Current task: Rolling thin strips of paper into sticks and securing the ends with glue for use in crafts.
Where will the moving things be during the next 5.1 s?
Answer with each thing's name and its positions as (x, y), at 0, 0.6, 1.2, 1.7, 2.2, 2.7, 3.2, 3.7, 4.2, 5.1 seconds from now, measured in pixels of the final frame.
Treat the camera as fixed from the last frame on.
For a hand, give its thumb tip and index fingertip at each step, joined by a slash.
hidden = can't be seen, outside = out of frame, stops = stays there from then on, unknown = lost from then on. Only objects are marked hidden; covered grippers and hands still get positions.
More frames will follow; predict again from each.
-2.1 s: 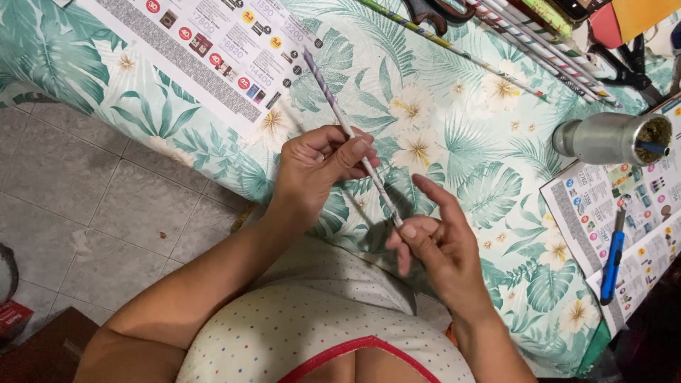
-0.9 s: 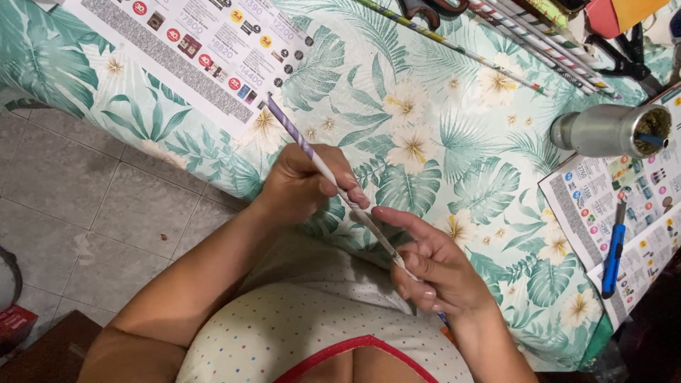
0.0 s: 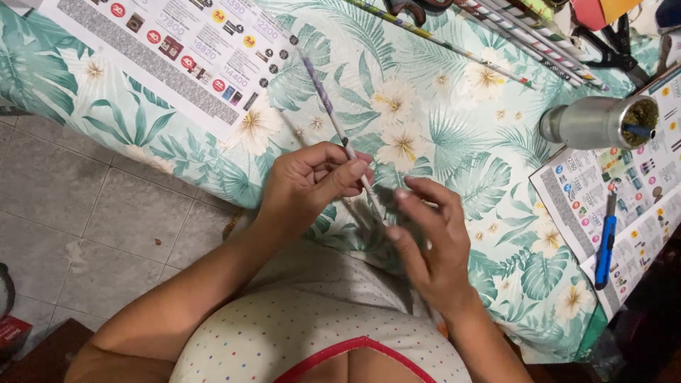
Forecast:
purple, white and blue rolled paper stick: (372, 198) (371, 200) (371, 194) (380, 183) (374, 191) (375, 196) (375, 210) (385, 205) (388, 201) (382, 203)
left hand: (365, 165)/(363, 169) (371, 168)/(370, 167) (365, 167)/(371, 161) (353, 149)/(347, 146) (360, 159)/(355, 156) (357, 152)/(359, 140) (333, 140)/(345, 131) (329, 133)/(326, 124) (317, 120)/(311, 104) (309, 118)/(305, 89)
right hand: (390, 227)/(399, 189) (370, 243)/(389, 181) (362, 260)/(387, 178) (383, 211)/(418, 184) (393, 218)/(397, 168) (387, 234)/(403, 172) (395, 236)/(380, 195) (412, 233)/(413, 194) (425, 231)/(428, 198) (425, 245)/(422, 200)

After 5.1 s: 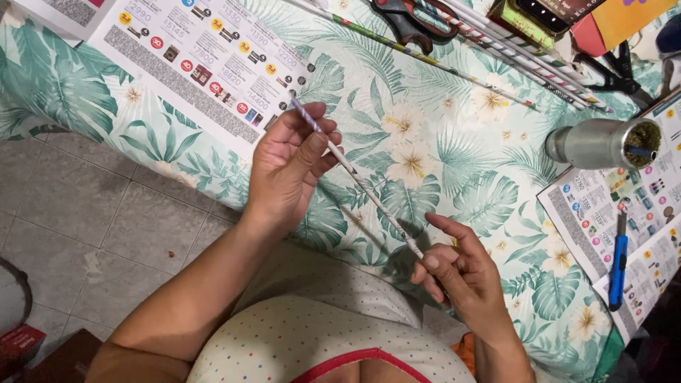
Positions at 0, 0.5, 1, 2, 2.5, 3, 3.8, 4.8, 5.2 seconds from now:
purple, white and blue rolled paper stick: (390, 217) (393, 224) (389, 215) (394, 201) (391, 203) (388, 201) (387, 196) (384, 186) (383, 197)
thin wooden skewer: hidden hidden hidden hidden (525, 317) (531, 301) (533, 309) (505, 317) (513, 313)
left hand: (324, 137)/(321, 111) (345, 166)/(351, 160) (335, 157)/(341, 154) (401, 205)/(408, 201) (397, 206)/(401, 201) (399, 209)/(403, 204) (400, 201)/(400, 197) (406, 211)/(404, 194) (407, 226)/(402, 207)
right hand: (432, 257)/(429, 214) (430, 262)/(430, 226) (437, 260)/(450, 214) (422, 242)/(437, 221) (419, 226)/(438, 211) (420, 227)/(425, 222) (414, 220)/(436, 207) (415, 223)/(441, 202) (417, 242)/(414, 204)

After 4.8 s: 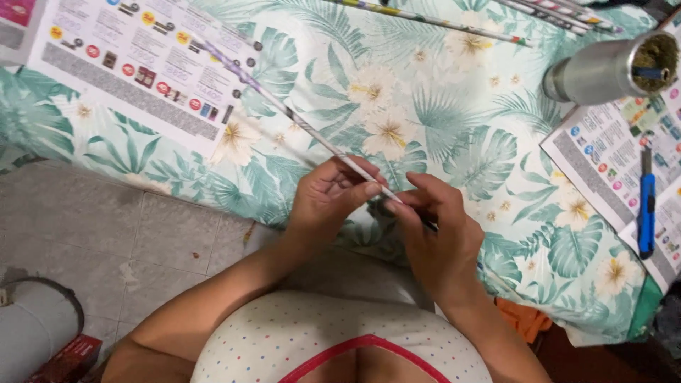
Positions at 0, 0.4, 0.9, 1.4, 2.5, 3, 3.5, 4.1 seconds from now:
purple, white and blue rolled paper stick: (351, 165) (352, 177) (334, 170) (338, 132) (107, 59) (81, 31) outside (405, 3)
thin wooden skewer: (505, 287) (516, 281) (529, 273) hidden (428, 200) (530, 149) stops
bundle of rolled paper sticks: (559, 15) (559, 15) (559, 15) (559, 15) (559, 15) (559, 15) (559, 15) outside
left hand: (378, 189)/(375, 170) (381, 205)/(375, 184) (339, 179)/(335, 171) (349, 154)/(343, 142) (63, 50)/(81, 30) (121, 29)/(125, 0) outside (403, 15)/outside
right hand: (391, 200)/(414, 174) (392, 221)/(385, 180) (419, 208)/(421, 176) (427, 186)/(441, 151) (512, 217)/(502, 208) (606, 208)/(615, 198) (547, 207)/(547, 211) (613, 253)/(609, 251)

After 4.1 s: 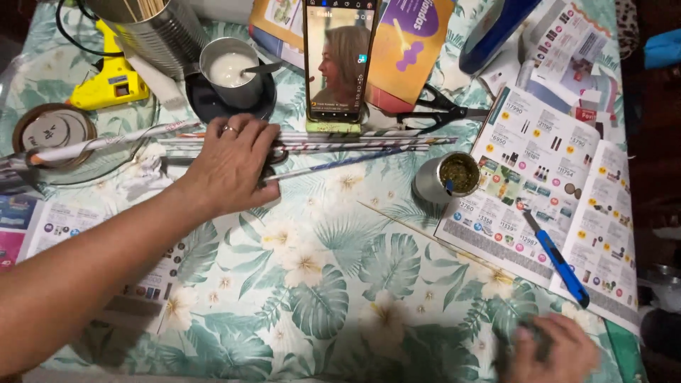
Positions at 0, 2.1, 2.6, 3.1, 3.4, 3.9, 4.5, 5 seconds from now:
bundle of rolled paper sticks: (309, 141) (327, 105) (189, 196) outside outside outside outside (9, 290)
black and red scissors: (271, 154) (243, 166) (264, 153) stops
crumpled white tissue: (144, 176) (144, 176) (144, 176) (144, 176) (144, 176) (145, 179) (147, 184) (162, 171)
left hand: (278, 185)/(275, 127) (304, 112)/(281, 92) unknown
right hand: (523, 320)/(527, 316) (485, 362)/(503, 347) (441, 351)/(463, 335) (259, 268)/(258, 230) (214, 218)/(224, 186) (127, 216)/(109, 215) (120, 209)/(119, 192) (150, 185)/(160, 191)

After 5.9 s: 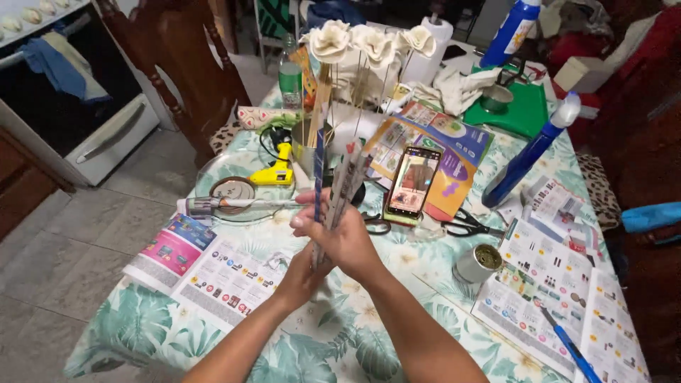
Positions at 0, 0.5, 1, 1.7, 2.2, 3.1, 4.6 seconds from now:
bundle of rolled paper sticks: (332, 197) (335, 192) (362, 178) (354, 217) (353, 221) (355, 228) (421, 238)
left hand: (338, 258)/(339, 250) (348, 282)/(351, 273) (345, 284)/(352, 265) (337, 295)/(346, 296) (335, 292)/(344, 280) (337, 296)/(347, 283) (351, 316)/(365, 320)
right hand: (292, 223)/(296, 202) (300, 231)/(293, 218) (328, 210)/(318, 197) (351, 221)/(349, 209) (343, 222)/(342, 206) (344, 217)/(340, 200) (455, 184)/(440, 185)

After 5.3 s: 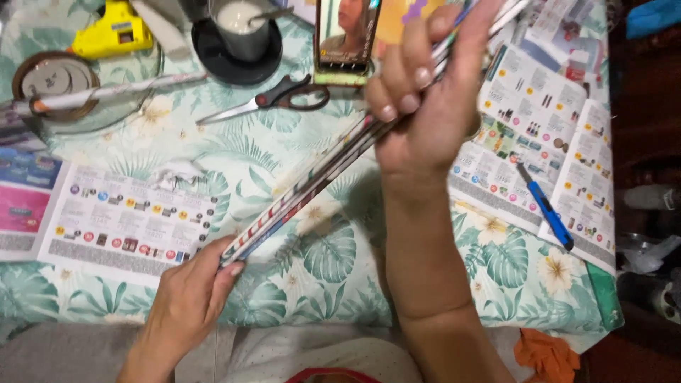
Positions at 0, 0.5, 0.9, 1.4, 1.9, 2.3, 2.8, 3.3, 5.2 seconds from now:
bundle of rolled paper sticks: (356, 144) (343, 133) (347, 128) (328, 165) (338, 174) (340, 172) (339, 169) (336, 173) (272, 164)
metal mate cup with blue straw: (453, 128) (453, 128) (453, 128) hidden hidden hidden hidden hidden (448, 215)
left hand: (236, 269)/(239, 241) (234, 263)/(223, 232) (226, 264)/(245, 247) (216, 285)/(271, 257) (207, 286)/(251, 251) (233, 295)/(250, 258) (220, 282)/(235, 245) (235, 283)/(227, 245) (206, 192)/(212, 142)
right hand: (495, 22)/(431, 44) (439, 25)/(407, 8) (453, 27)/outside (399, 25)/(395, 59) (435, 48)/(454, 68) (443, 59)/(461, 71) (453, 54)/(470, 71) (440, 66)/(462, 82) (444, 221)/(449, 208)

